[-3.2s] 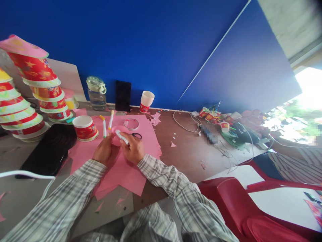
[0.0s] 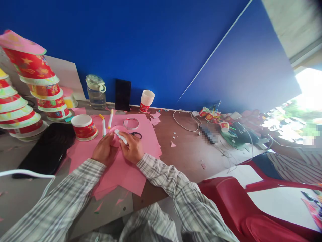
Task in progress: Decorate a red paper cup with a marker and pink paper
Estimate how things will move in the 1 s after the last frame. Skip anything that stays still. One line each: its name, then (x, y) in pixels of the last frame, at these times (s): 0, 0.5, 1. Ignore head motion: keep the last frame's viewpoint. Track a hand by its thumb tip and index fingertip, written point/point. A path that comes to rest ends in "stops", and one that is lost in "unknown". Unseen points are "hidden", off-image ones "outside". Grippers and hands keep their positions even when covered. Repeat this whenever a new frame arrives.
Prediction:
white glue tube: (121, 137) (128, 131) (134, 128)
left hand: (118, 146)/(120, 136) (118, 140)/(118, 131) (118, 135)/(120, 125)
right hand: (121, 140)/(118, 132) (126, 135)/(125, 128) (131, 133)/(134, 124)

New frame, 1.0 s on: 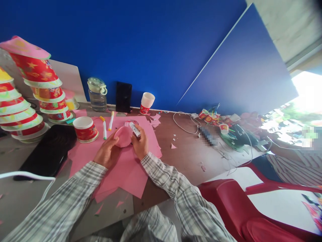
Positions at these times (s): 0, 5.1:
white glue tube: (135, 130) (123, 138)
left hand: (119, 137)/(121, 127) (117, 147)/(121, 138)
right hand: (132, 135)/(135, 126) (122, 141)/(121, 134)

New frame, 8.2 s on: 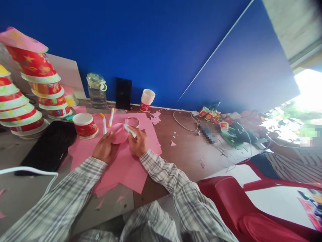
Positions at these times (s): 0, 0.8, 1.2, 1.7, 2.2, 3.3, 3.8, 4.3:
pink paper cone: (119, 133) (114, 137) (122, 145) (125, 147) (124, 147) (110, 136) (124, 118) (116, 113)
white glue tube: (130, 131) (133, 124) (128, 125) (124, 129) (128, 131) stops
left hand: (115, 136)/(119, 134) (101, 128)/(117, 127) (107, 130)/(125, 131) (110, 132)/(128, 133) (111, 131)/(129, 133) (91, 127)/(108, 126) (105, 132)/(82, 115) (97, 128)/(69, 114)
right hand: (129, 133)/(127, 127) (138, 129)/(135, 123) (137, 130)/(133, 124) (131, 133)/(129, 128) (135, 129)/(135, 123) (116, 129)/(118, 131) (133, 114)/(132, 117) (124, 108)/(124, 111)

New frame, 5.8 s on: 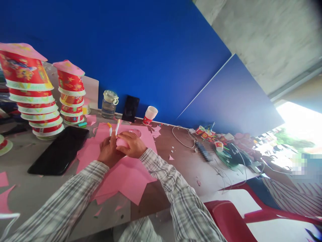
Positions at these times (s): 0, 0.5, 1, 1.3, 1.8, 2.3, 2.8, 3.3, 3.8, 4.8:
pink paper cone: (122, 142) (120, 142) (121, 141) (121, 140) (116, 137) (120, 140) stops
white glue tube: (134, 140) (134, 140) (134, 140) (136, 139) (135, 138) (141, 138) (142, 141) (139, 139) hidden hidden
white marker with yellow end: (117, 127) (117, 127) (117, 127) (117, 127) (117, 127) (117, 127) (117, 127) (117, 127) (115, 129) (145, 142)
right hand: (117, 147)/(117, 135) (115, 148)/(116, 131) (137, 134)/(138, 133) (131, 143)/(135, 136) (134, 142)/(137, 134) (144, 139)/(143, 135) (147, 141)/(145, 138) (143, 135)/(140, 133) (117, 131)/(115, 128) (141, 143)/(139, 140)

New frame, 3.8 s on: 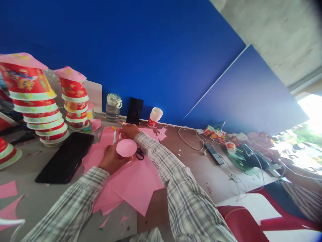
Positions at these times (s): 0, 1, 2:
white marker with yellow end: (119, 133) (149, 149) (146, 154)
right hand: (122, 135)/(120, 132) (146, 150)/(144, 146) (142, 151)/(139, 150)

